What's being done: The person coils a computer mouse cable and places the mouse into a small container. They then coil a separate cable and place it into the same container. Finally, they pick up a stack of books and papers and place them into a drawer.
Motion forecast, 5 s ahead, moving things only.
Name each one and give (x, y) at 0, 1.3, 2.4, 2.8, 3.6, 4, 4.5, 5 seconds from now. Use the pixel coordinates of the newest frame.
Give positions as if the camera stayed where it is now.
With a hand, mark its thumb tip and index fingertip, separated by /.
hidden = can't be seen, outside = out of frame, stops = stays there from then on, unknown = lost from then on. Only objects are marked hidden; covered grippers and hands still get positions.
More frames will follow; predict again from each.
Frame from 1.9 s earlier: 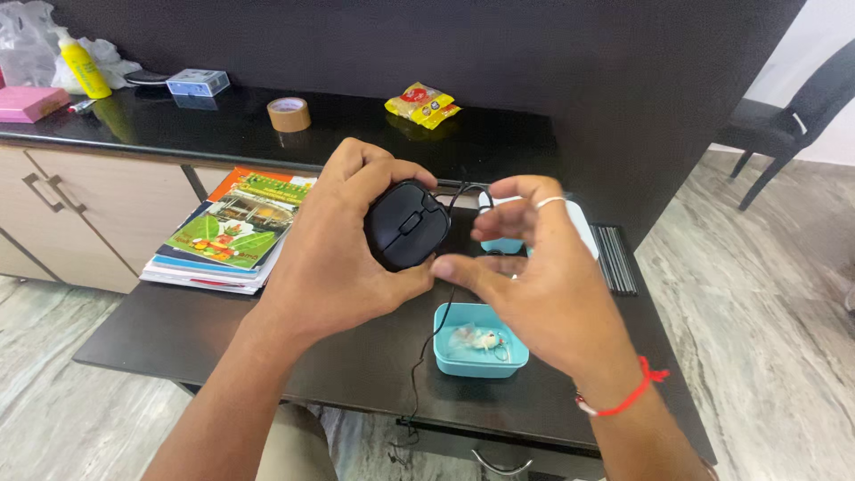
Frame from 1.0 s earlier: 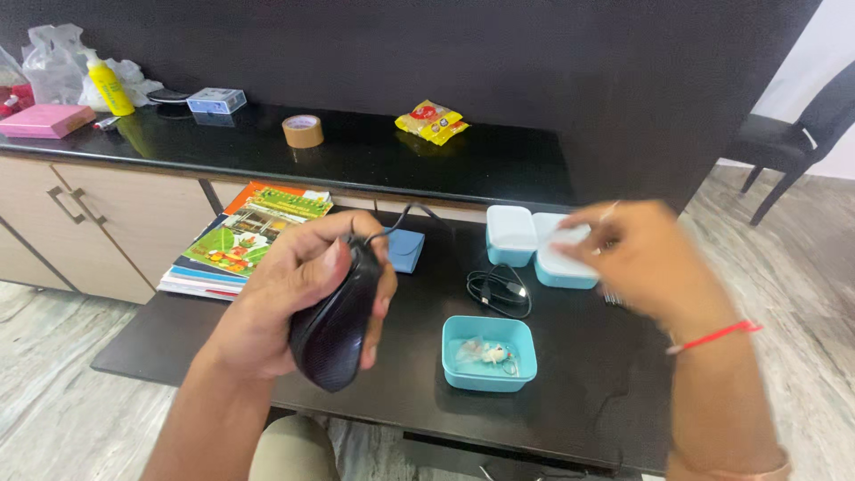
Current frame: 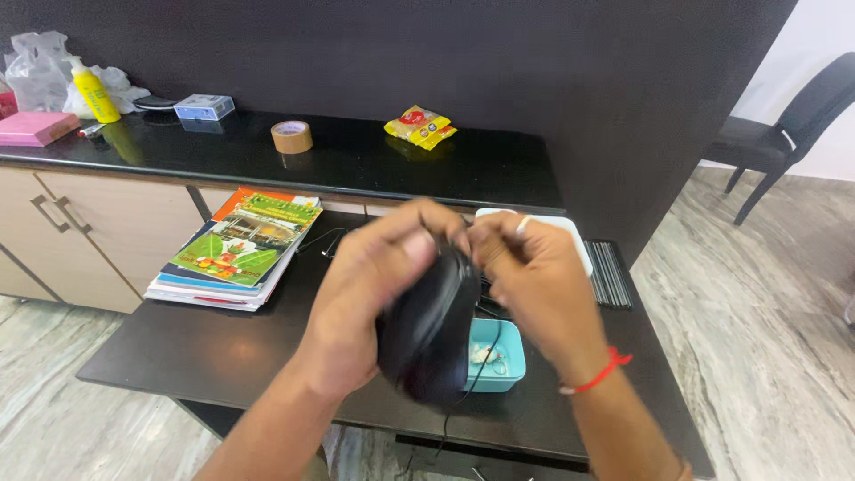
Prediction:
black wired computer mouse: (430, 325) (379, 216) (448, 313) (430, 354) (428, 367) (436, 368) (442, 377) (418, 340)
left hand: (417, 243)/(458, 254) (356, 163)/(337, 163) (461, 316)/(443, 262) (438, 336)/(434, 296) (428, 347)/(442, 302) (434, 326)/(450, 305) (437, 338)/(460, 313) (377, 293)/(400, 262)
right hand: (476, 230)/(462, 244) (411, 349)/(407, 345) (470, 291)/(457, 275) (466, 330)/(413, 311) (463, 317)/(422, 286) (481, 304)/(450, 285) (494, 275)/(481, 263) (462, 284)/(444, 287)

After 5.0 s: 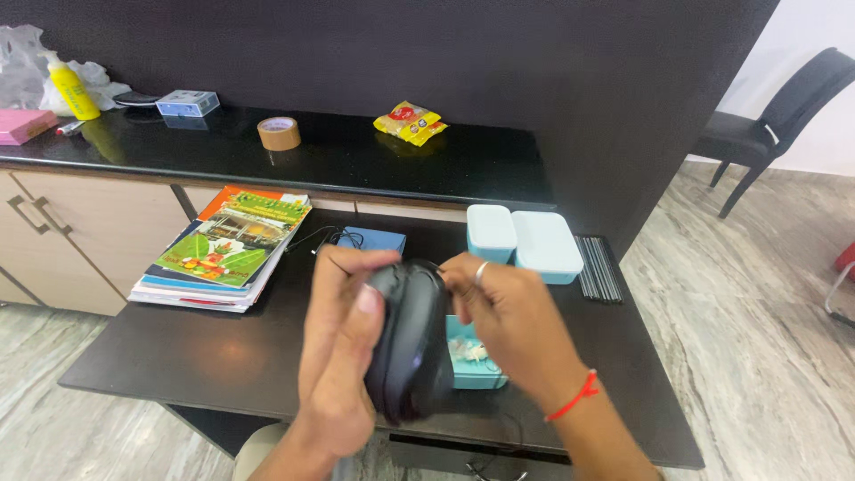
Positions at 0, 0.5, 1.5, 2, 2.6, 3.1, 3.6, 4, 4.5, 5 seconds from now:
black wired computer mouse: (407, 341) (330, 198) (327, 160) (381, 209) (469, 281) (514, 350) (546, 400) (458, 344) (408, 302) (342, 245)
left hand: (365, 294)/(388, 261) (252, 148)/(277, 139) (261, 118)/(281, 123) (347, 169)/(336, 159) (452, 254)/(438, 228) (503, 321)/(492, 290) (535, 369)/(537, 310) (435, 278)/(466, 255) (367, 234)/(409, 215) (279, 186)/(333, 160)
right hand: (452, 283)/(434, 285) (396, 357)/(376, 375) (399, 455)/(398, 408) (458, 457)/(456, 405) (543, 281)/(543, 253) (566, 237)/(539, 228) (568, 212)/(561, 199) (538, 332)/(504, 256) (425, 369)/(420, 290) (411, 384)/(399, 348)

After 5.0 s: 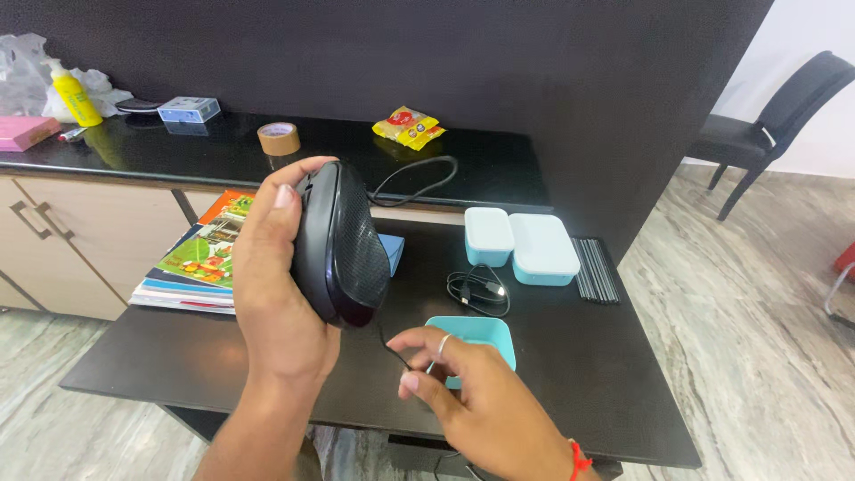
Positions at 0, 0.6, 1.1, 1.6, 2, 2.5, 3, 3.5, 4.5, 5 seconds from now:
black wired computer mouse: (339, 246) (398, 321) (424, 311) (443, 301) (436, 273) (409, 278) (403, 312) (408, 354) (383, 292) (391, 282)
left hand: (278, 189)/(330, 165) (371, 250)/(424, 238) (424, 285)/(403, 257) (442, 277)/(442, 287) (388, 232)/(415, 258) (355, 228)/(370, 247) (365, 257)/(373, 274) (405, 309)/(392, 324) (360, 253)/(374, 276) (357, 242)/(371, 268)
right hand: (408, 382)/(397, 347) (455, 317)/(471, 273) (496, 323)/(483, 297) (467, 327)/(457, 281) (448, 368)/(443, 333) (423, 396)/(412, 424) (390, 364)/(402, 392) (417, 281)/(420, 303) (401, 336)/(384, 346) (388, 367)/(373, 388)

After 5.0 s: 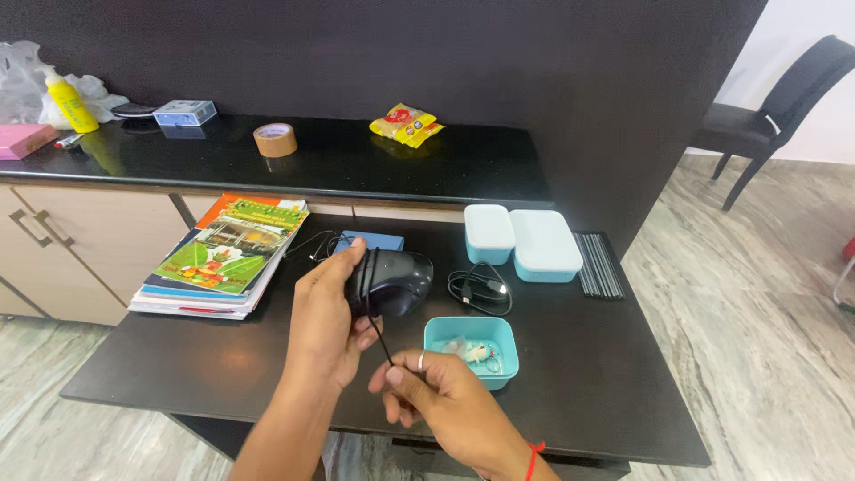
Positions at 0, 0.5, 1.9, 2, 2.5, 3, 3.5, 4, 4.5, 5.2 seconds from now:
black wired computer mouse: (390, 283) (395, 293) (400, 391) (400, 390) (396, 374) (399, 356) (390, 326) (381, 279) (382, 264) (372, 273)
left hand: (355, 243)/(370, 270) (362, 237)/(375, 271) (395, 319)/(405, 355) (394, 319)/(408, 352) (397, 311)/(383, 327) (405, 304)/(386, 322) (383, 282)/(372, 299) (359, 230)/(358, 252) (347, 219)/(349, 241) (332, 223)/(335, 246)
right hand: (389, 370)/(374, 390) (397, 371)/(390, 411) (430, 340)/(428, 362) (425, 329)/(436, 355) (437, 278)/(439, 299) (436, 264)/(432, 288) (416, 286)/(395, 307) (378, 331)/(353, 339) (367, 360)/(342, 369) (360, 402)/(345, 430)

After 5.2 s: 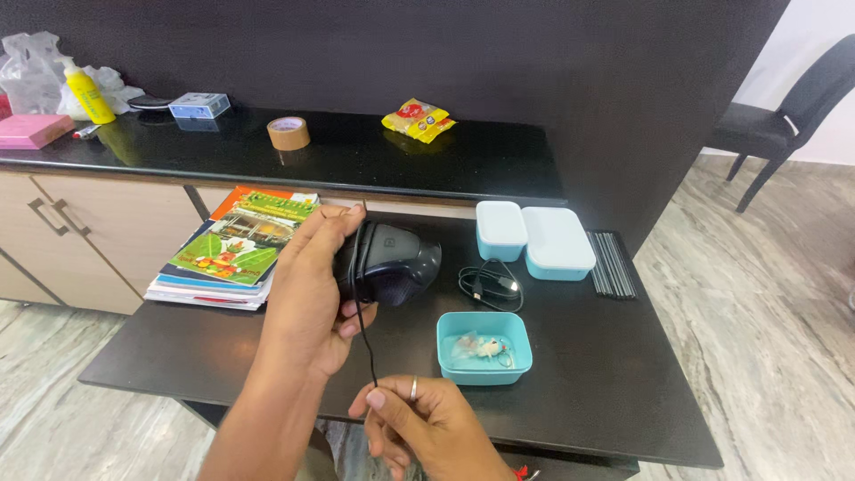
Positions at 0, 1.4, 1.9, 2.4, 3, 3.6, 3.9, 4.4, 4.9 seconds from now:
black wired computer mouse: (387, 265) (446, 412) (451, 414) (444, 398) (438, 355) (434, 286) (425, 267) (407, 246) (402, 261)
left hand: (349, 213)/(352, 236) (441, 330)/(427, 347) (453, 347)/(428, 372) (449, 341)/(433, 359) (434, 305)/(418, 321) (406, 243)/(405, 260) (394, 227)/(393, 252) (370, 211)/(374, 230) (369, 214)/(382, 229)
right hand: (372, 392)/(357, 419) (485, 315)/(474, 334) (500, 292)/(490, 311) (501, 283)/(493, 301) (477, 291)/(462, 299) (435, 319)/(418, 333) (420, 342)/(402, 350) (402, 387)/(384, 394) (434, 380)/(423, 411)

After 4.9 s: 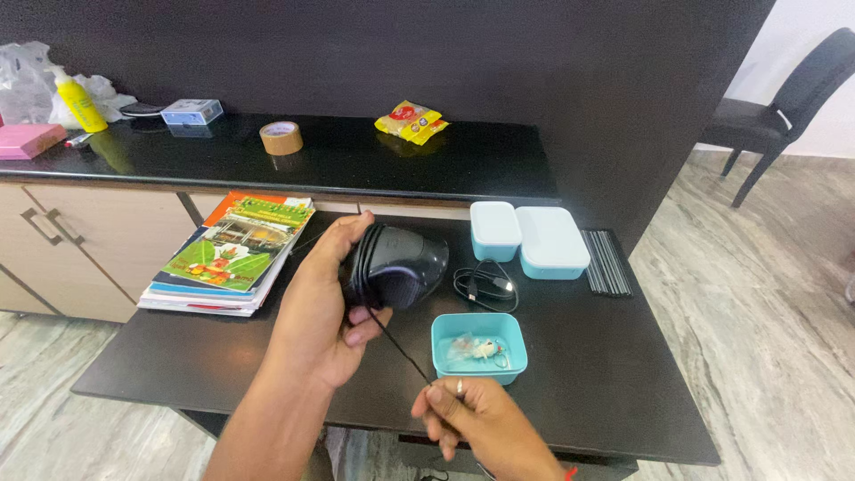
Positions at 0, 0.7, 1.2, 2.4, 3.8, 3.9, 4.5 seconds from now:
black wired computer mouse: (394, 267) (420, 360) (434, 316) (406, 260) (391, 250) (389, 251) (384, 261)
left hand: (358, 221)/(372, 237) (411, 293)/(415, 305) (427, 269)/(422, 283) (378, 229)/(380, 244) (354, 221)/(367, 228) (355, 219)/(369, 226) (344, 219)/(361, 223)
right hand: (429, 386)/(419, 417) (481, 290)/(480, 313) (462, 242)/(457, 260) (404, 307)/(386, 328) (395, 391)/(378, 428) (389, 399)/(367, 434) (413, 393)/(406, 421)

